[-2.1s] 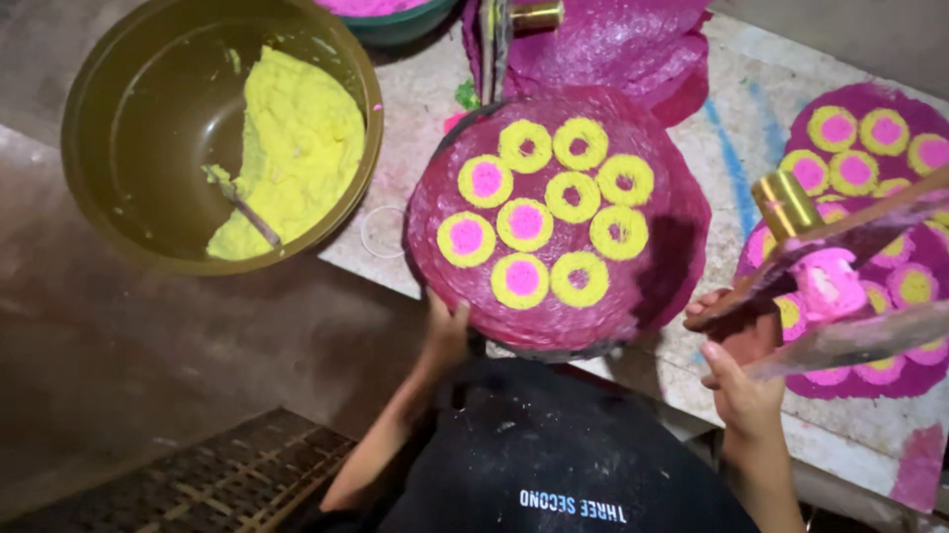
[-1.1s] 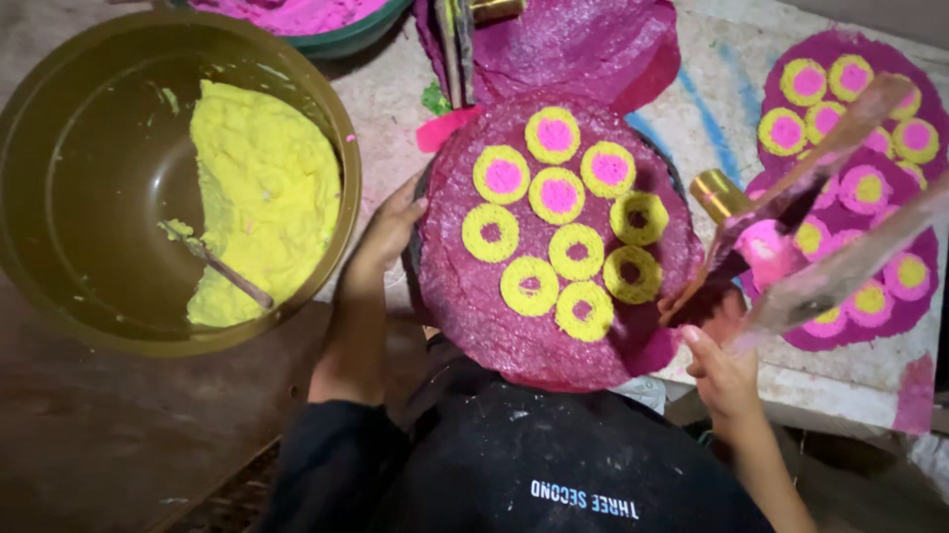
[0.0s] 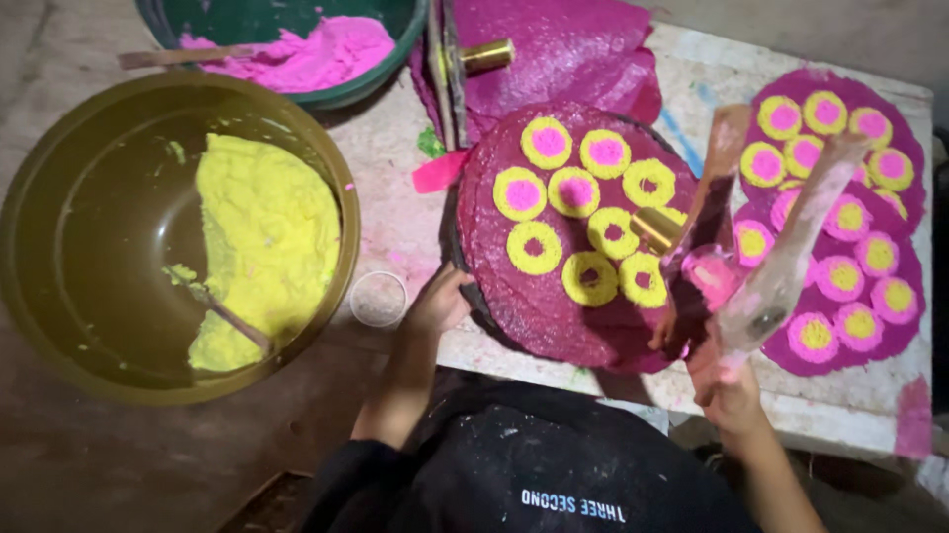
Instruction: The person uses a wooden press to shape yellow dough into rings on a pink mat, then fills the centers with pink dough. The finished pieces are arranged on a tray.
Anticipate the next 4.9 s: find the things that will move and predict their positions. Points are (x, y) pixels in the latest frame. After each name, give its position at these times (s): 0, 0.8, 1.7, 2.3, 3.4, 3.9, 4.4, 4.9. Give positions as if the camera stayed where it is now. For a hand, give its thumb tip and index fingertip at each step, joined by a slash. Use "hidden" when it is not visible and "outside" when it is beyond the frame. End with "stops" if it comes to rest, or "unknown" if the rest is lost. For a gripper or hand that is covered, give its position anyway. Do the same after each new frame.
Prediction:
wooden press with brass nozzle for pink dough: (734, 266) (632, 264) (554, 236) (571, 264) (668, 300) (668, 297) (658, 244) (636, 234)
left hand: (471, 277)/(486, 252) (423, 230)/(443, 197) (429, 150)/(452, 138) (453, 173)/(474, 164) (571, 191)/(598, 180) (587, 185)/(605, 187) (571, 138)/(590, 143) (550, 131)/(574, 141)
right hand: (723, 372)/(674, 320) (703, 330)/(624, 317) (608, 255)/(599, 299) (636, 286)/(599, 323) (730, 328)/(690, 379) (712, 326)/(700, 383) (709, 279)/(688, 324) (681, 261)/(669, 280)

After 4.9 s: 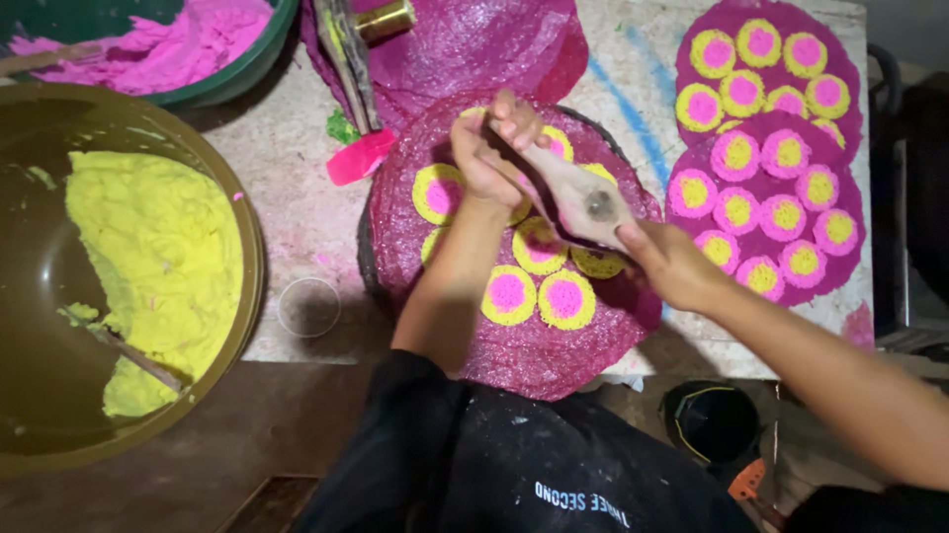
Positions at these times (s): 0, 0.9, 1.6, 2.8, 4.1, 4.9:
wooden press with brass nozzle for pink dough: (580, 201) (649, 210) (608, 176) outside (430, 9) (430, 9)
round pink mat with yellow dough rings: (515, 240) (515, 240) (515, 240) (515, 240) (520, 229) (794, 250)
left hand: (472, 104)/(499, 111) (549, 111)/(570, 128) (521, 70)/(538, 92) (365, 290)/(369, 277) (410, 214)/(400, 205) (678, 142)/(670, 132)
right hand: (629, 222)/(622, 241) (695, 238)/(694, 278) (652, 202)/(649, 223) (462, 45)/(471, 11) (626, 188)/(639, 183) (890, 227)/(888, 224)

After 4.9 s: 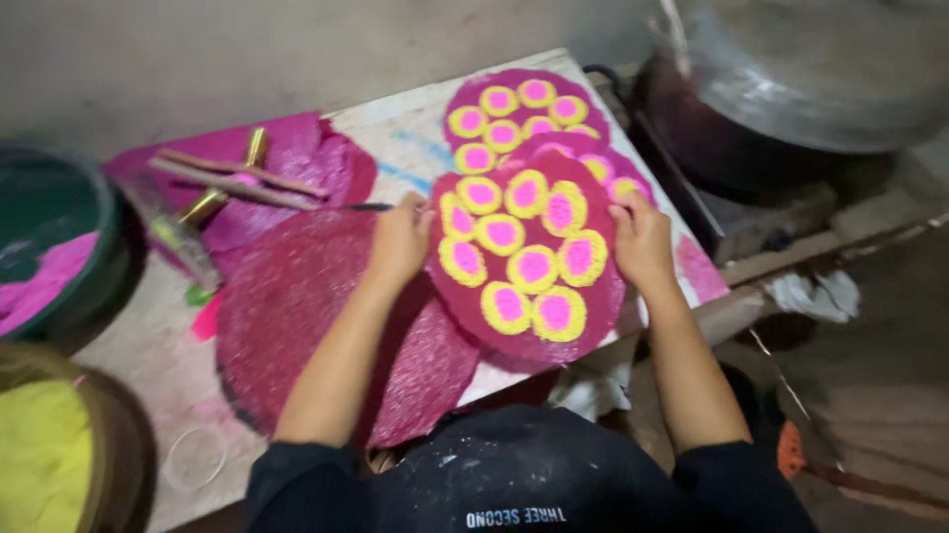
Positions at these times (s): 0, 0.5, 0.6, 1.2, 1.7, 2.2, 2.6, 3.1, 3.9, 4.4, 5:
wooden press with brass nozzle for yellow dough: (168, 234) (168, 234) (168, 234) (168, 234) (176, 254) (143, 258) outside outside outside outside outside
round pink mat with yellow dough rings: (526, 259) (610, 265) (605, 264) (496, 326) (496, 326) (496, 326) (496, 326) (496, 326) hidden hidden hidden
thin white plastic ring: (196, 457) (196, 457) (196, 457) (196, 457) (169, 487) (222, 443) (257, 446) stops
left hand: (432, 212)/(425, 207) (514, 209)/(506, 190) (459, 213)/(447, 196) (241, 465)/(210, 456) (174, 531)/(175, 512) (191, 478)/(156, 445) outside/(276, 520) outside outside outside outside
right hand: (614, 206)/(614, 205) (713, 286)/(731, 273) (690, 271)/(702, 259) (279, 278)/(272, 264) (196, 286)/(207, 263) (219, 301)/(202, 304) outside/(238, 514) outside outside outside outside

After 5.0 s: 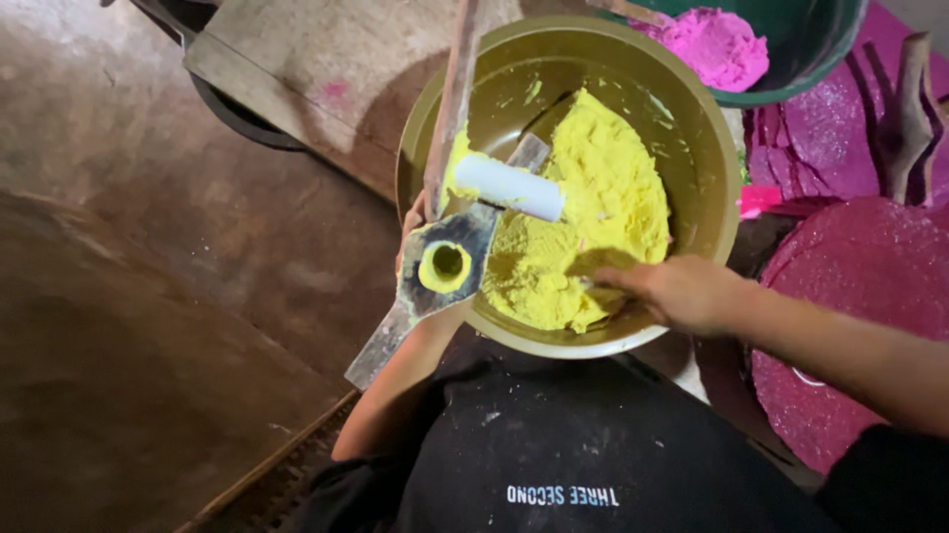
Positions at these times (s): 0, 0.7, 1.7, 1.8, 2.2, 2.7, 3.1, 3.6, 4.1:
wooden press with brass nozzle for yellow dough: (449, 247) (522, 238) (494, 221) (496, 214) (470, 175) (480, 154) (443, 108) (544, 156) (844, 353)
wooden spatula coated in yellow dough: (611, 277) (617, 213) (597, 230) (575, 233) (537, 145) (578, 178) (553, 184) (576, 229) (576, 229)
left hand: (483, 226)/(444, 180) (530, 258)/(517, 186) (500, 233)/(485, 156) (503, 236)/(495, 155) (486, 174)/(464, 119) (507, 168)/(492, 112) (473, 155)/(462, 106) (529, 231)/(548, 177) (687, 357)/(700, 319)
right hand: (650, 296)/(596, 272) (684, 236)/(640, 204) (643, 255)/(611, 224) (610, 251)/(584, 219) (610, 209)/(583, 150) (612, 221)/(609, 190) (575, 223)/(567, 187) (625, 217)/(651, 133) (858, 468)/(932, 460)

